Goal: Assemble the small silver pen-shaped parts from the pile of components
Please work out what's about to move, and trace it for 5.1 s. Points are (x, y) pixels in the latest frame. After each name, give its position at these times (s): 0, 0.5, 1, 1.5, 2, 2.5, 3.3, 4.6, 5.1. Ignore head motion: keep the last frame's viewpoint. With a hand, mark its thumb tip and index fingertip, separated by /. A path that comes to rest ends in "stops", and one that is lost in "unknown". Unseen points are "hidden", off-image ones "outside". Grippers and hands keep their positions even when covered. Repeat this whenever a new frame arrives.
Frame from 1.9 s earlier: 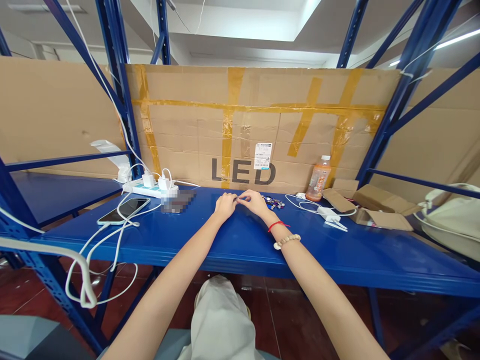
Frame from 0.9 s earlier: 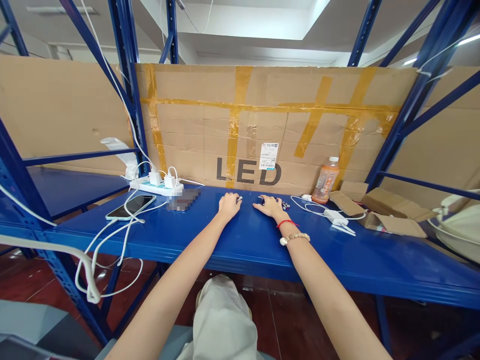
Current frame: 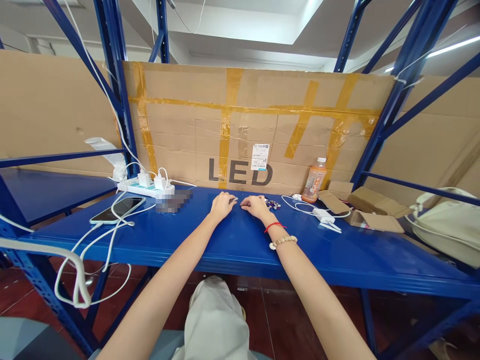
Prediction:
right hand: (243, 206)/(240, 207) (242, 204)/(242, 200) (237, 196)/(234, 191) (237, 197)/(232, 190) (246, 205)/(252, 197) (245, 205)/(248, 196) (239, 207)/(239, 208) (274, 203)/(271, 203) (275, 204)/(272, 201)

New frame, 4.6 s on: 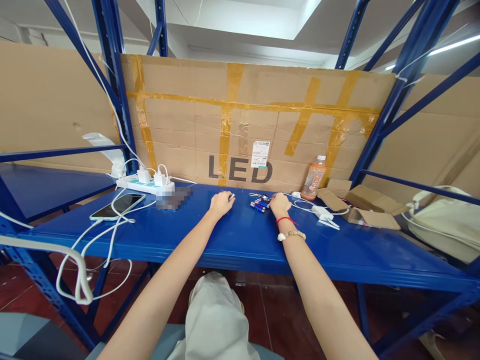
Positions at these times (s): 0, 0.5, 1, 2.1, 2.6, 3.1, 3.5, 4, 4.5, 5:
small silver pen-shaped barrel: (232, 197) (232, 198) (232, 197) (236, 195) (237, 192) (238, 189) (238, 188) (238, 188) (238, 189) (239, 193)
tiny silver end cap: hidden (272, 198) (271, 195) (244, 190) (242, 190) (241, 188) (241, 187) (240, 187) (241, 189) (240, 193)
left hand: (234, 197)/(232, 199) (234, 197)/(232, 199) (234, 198)/(232, 199) (239, 196)/(238, 198) (237, 194)/(240, 193) (238, 191)/(241, 186) (237, 191)/(241, 187) (237, 191)/(242, 190) (239, 191)/(241, 188) (238, 194)/(242, 195)
right hand: (273, 200)/(271, 200) (274, 202)/(272, 198) (272, 197)/(270, 193) (246, 189)/(247, 182) (244, 189)/(245, 181) (243, 188)/(245, 180) (242, 189)/(241, 185) (241, 191)/(240, 186) (242, 190)/(240, 186) (240, 196)/(239, 194)

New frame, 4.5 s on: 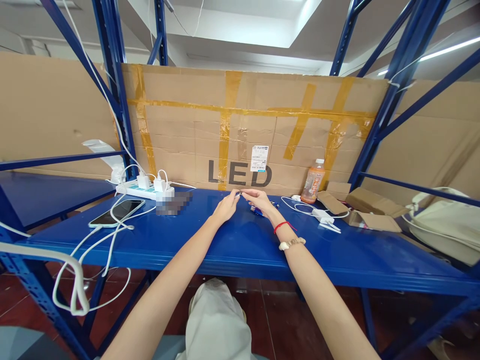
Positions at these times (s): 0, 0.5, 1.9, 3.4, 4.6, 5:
small silver pen-shaped barrel: (239, 193) (239, 198) (240, 201) (242, 201) (240, 205) (238, 201)
left hand: (239, 196)/(241, 192) (238, 199)/(242, 199) (242, 201)/(243, 203) (246, 198)/(244, 206) (243, 208)/(246, 208) (241, 202)/(245, 203)
right hand: (242, 195)/(240, 191) (240, 200)/(239, 198) (242, 201)/(245, 204) (243, 201)/(240, 200) (242, 206)/(248, 208) (239, 201)/(243, 205)

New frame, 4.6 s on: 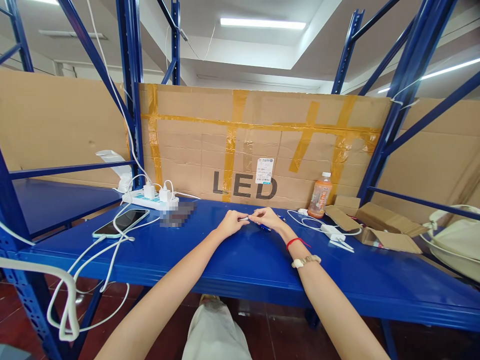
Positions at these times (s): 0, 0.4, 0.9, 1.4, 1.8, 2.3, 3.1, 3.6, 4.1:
left hand: (249, 221)/(252, 221) (247, 214)/(251, 216) (246, 212)/(249, 214) (246, 219)/(246, 219) (242, 218)/(243, 221) (243, 219)/(243, 219) (242, 215)/(243, 215) (246, 215)/(246, 216) (249, 218)/(249, 220)
right hand: (248, 219)/(253, 221) (245, 214)/(249, 218) (247, 212)/(246, 212) (245, 219)/(246, 218) (244, 220)/(242, 219) (245, 218)/(244, 217) (246, 213)/(243, 212) (248, 216)/(247, 214) (251, 218)/(253, 219)

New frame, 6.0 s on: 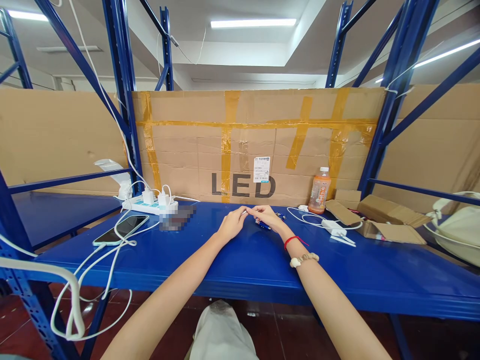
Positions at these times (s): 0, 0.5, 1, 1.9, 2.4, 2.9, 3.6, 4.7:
right hand: (247, 210)/(253, 217) (245, 212)/(250, 217) (247, 210)/(245, 208) (247, 216)/(248, 217) stops

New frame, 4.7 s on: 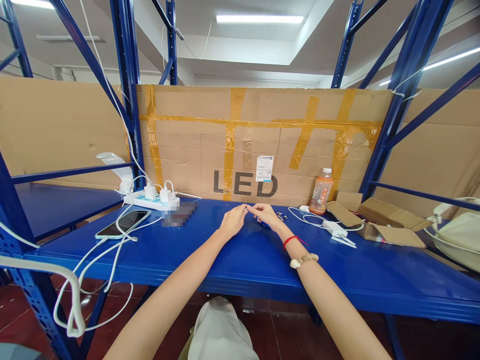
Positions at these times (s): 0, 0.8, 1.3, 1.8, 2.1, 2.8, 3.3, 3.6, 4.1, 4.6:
left hand: (246, 210)/(250, 211) (245, 211)/(250, 211) (243, 213)/(247, 212) (243, 213)/(248, 212) (244, 213)/(250, 211) (244, 211)/(247, 210) (244, 209)/(248, 211) (247, 214)/(250, 215) (245, 217)/(248, 218) (241, 220)/(247, 219)
right hand: (245, 208)/(251, 213) (245, 210)/(249, 214) (243, 212)/(246, 216) (243, 212)/(248, 217) (243, 212)/(247, 216) (244, 209)/(248, 215) (248, 211)/(247, 209) (248, 215)/(250, 215) (248, 217)/(250, 217) (239, 222)/(247, 221)

